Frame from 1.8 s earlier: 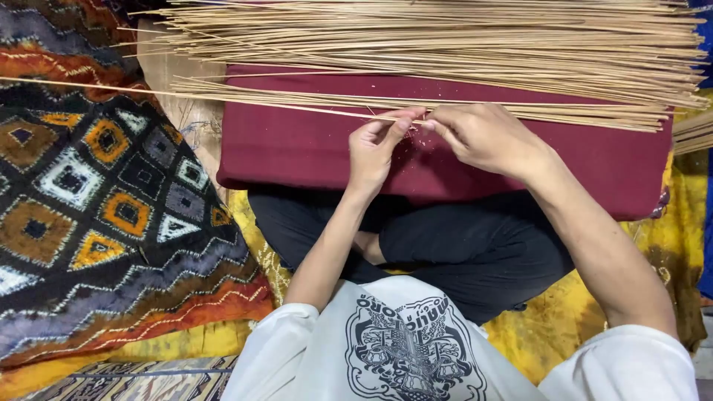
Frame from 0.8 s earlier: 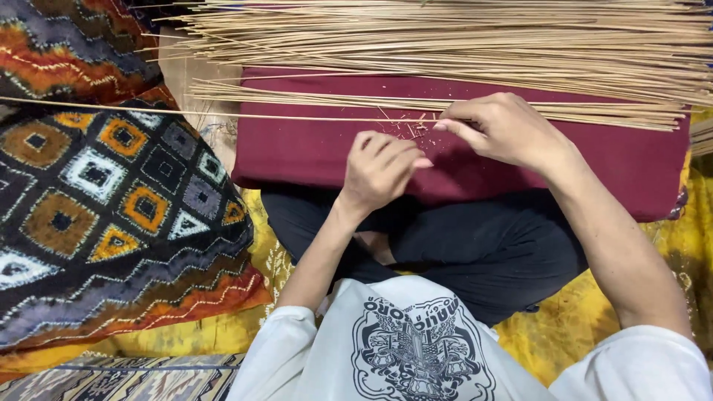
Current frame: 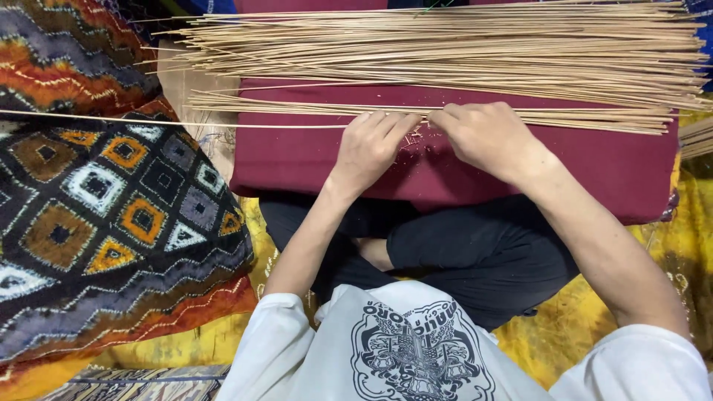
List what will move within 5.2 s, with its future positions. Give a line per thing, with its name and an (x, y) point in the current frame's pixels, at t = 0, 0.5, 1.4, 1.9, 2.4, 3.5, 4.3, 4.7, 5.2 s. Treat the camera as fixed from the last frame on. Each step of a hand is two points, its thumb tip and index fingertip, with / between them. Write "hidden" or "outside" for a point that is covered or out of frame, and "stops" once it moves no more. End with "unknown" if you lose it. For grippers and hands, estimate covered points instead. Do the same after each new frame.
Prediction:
thin tan reed stick: (251, 126) (283, 128) (348, 121) (397, 112) (412, 88) (521, 122) (508, 118) (499, 110) (467, 92)
left hand: (405, 120)/(419, 115) (409, 124)/(423, 120) (393, 115)/(407, 109) (402, 111)/(415, 104) (351, 99)/(359, 82) (390, 118)/(394, 115) (403, 111)/(400, 103) (388, 104)/(385, 98) (353, 95)/(355, 89)
right hand: (451, 123)/(441, 124) (454, 129)/(444, 130) (466, 119)/(459, 119) (445, 121)/(439, 116) (484, 90)/(479, 83) (451, 129)/(448, 127) (450, 102)/(438, 111) (448, 93)/(442, 91) (465, 97)/(456, 84)

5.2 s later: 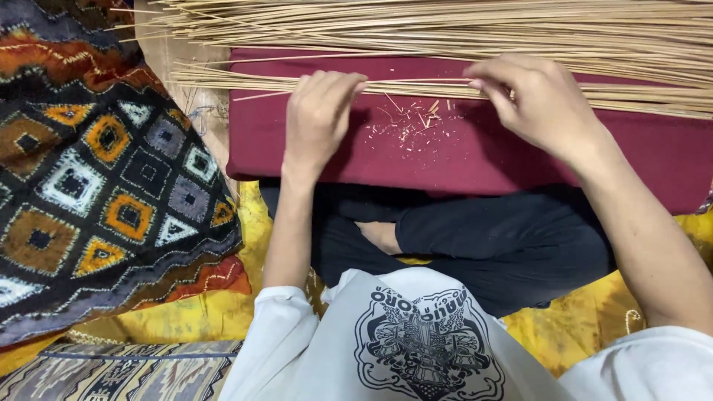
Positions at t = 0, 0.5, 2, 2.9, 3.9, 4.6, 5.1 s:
thin tan reed stick: (485, 80) (444, 100) hidden hidden hidden hidden hidden
small bundle of tan reed sticks: (437, 89) (437, 89) (447, 97) (445, 95) (456, 95) stops
left hand: (361, 84)/(363, 76) (387, 108)/(392, 93) (367, 90)/(382, 85) (370, 99)/(369, 80) (417, 49)/(409, 38) (388, 39)/(395, 21) (411, 56)/(417, 50)
right hand: (482, 86)/(472, 71) (462, 103)/(459, 95) (496, 99)/(488, 87) (498, 105)/(488, 73) (505, 48)/(509, 41) (536, 32)/(525, 19) (502, 54)/(493, 53)

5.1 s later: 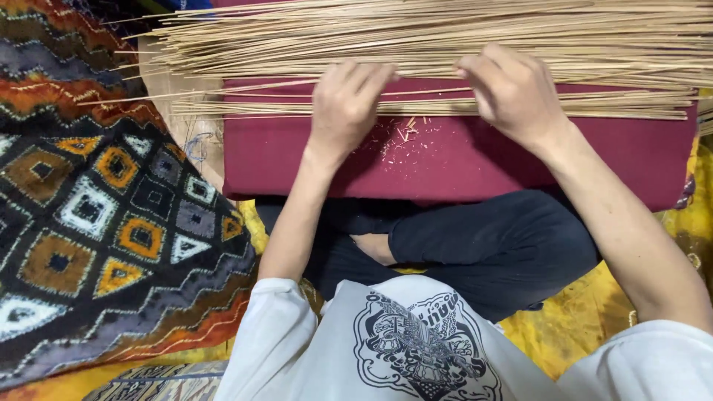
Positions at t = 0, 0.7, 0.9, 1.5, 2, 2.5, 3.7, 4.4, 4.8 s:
thin tan reed stick: (390, 74) (403, 95) (408, 105) (406, 102) (406, 104) (402, 104) (410, 108) stops
left hand: (387, 70)/(392, 64) (370, 109)/(379, 98) (397, 113)/(402, 103) (383, 112)/(385, 108) (389, 113)/(379, 119) (383, 112)/(381, 109) (394, 114)/(383, 122) (386, 112)/(392, 97) (385, 125)/(391, 119)
right hand: (473, 64)/(465, 63) (461, 81)/(463, 76) (444, 96)/(444, 93) (448, 92)/(450, 88) (447, 93)/(447, 91) (441, 94)/(444, 92) (436, 97)/(439, 97) (436, 106)/(440, 104) (438, 108)/(440, 104)

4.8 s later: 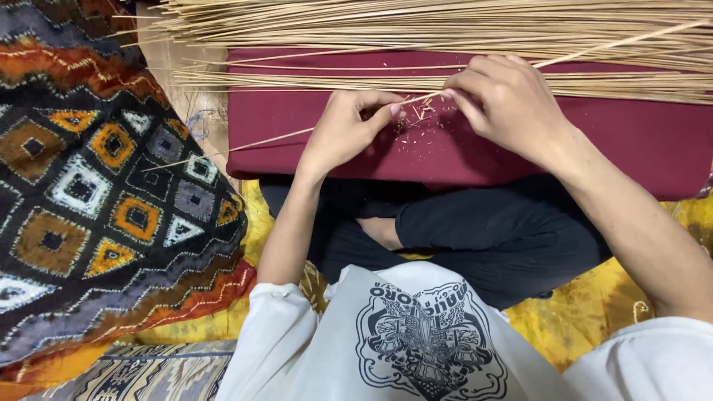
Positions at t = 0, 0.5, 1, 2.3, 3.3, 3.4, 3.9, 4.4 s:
thin tan reed stick: (421, 98) (419, 97) (418, 99) (415, 99) (403, 99) (403, 100) (397, 99) (395, 103)
left hand: (396, 110)/(402, 103) (398, 106)/(401, 100) (403, 107)/(398, 113) (403, 105)/(394, 108) (401, 102)/(404, 96) (400, 102)/(400, 99) (405, 103)/(405, 93) (395, 93)/(402, 82)

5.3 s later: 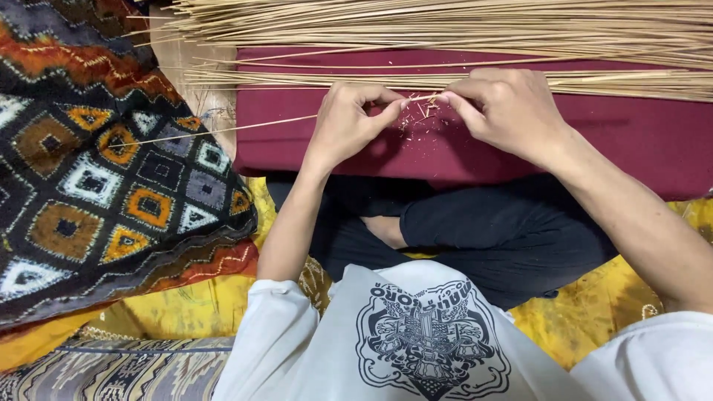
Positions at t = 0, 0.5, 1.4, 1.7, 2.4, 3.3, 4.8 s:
thin tan reed stick: (403, 101) (405, 102) (406, 102) (405, 102) (405, 105) (398, 102) (391, 119)
left hand: (402, 103)/(402, 101) (408, 106)/(400, 112) (405, 106)/(408, 98) (409, 103)/(407, 104) (417, 109)/(401, 112) (413, 100)/(400, 112) (428, 125)/(432, 121)
right hand: (448, 97)/(449, 91) (447, 93)/(448, 92) (460, 98)/(453, 86) (455, 100)/(450, 90) (452, 105)/(443, 102) (460, 94)/(460, 85) (455, 120)/(444, 119)

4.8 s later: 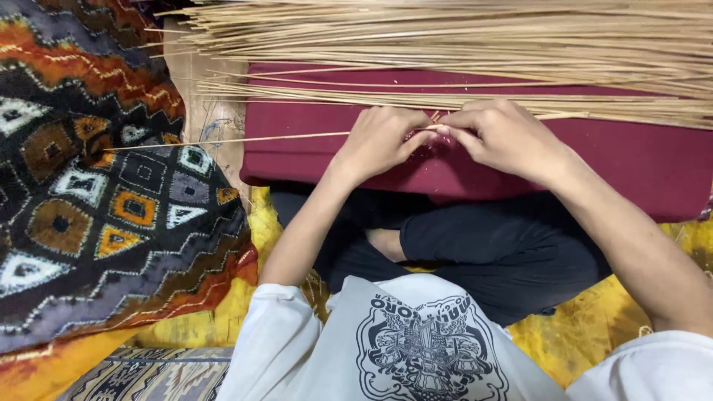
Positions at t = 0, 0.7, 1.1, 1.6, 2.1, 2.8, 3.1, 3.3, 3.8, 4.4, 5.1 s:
thin tan reed stick: (392, 130) (392, 125) (392, 123) (389, 112) stops
left hand: (427, 136)/(431, 133) (396, 127)/(411, 125) (401, 125)/(415, 124) (401, 113)/(410, 107) (403, 115)/(404, 111) (409, 116)/(407, 116) (413, 116)/(407, 115) (408, 117)/(413, 108) (411, 113)/(416, 110) (416, 115)/(411, 116) (413, 114)/(419, 105)
right hand: (453, 132)/(442, 131) (471, 117)/(458, 115) (467, 119)/(461, 121) (466, 111)/(454, 104) (469, 115)/(453, 106) (459, 115)/(448, 107) (461, 116)/(445, 105) (463, 113)/(450, 105) (461, 114)/(450, 104) (457, 115)/(443, 102) (471, 111)/(456, 100)

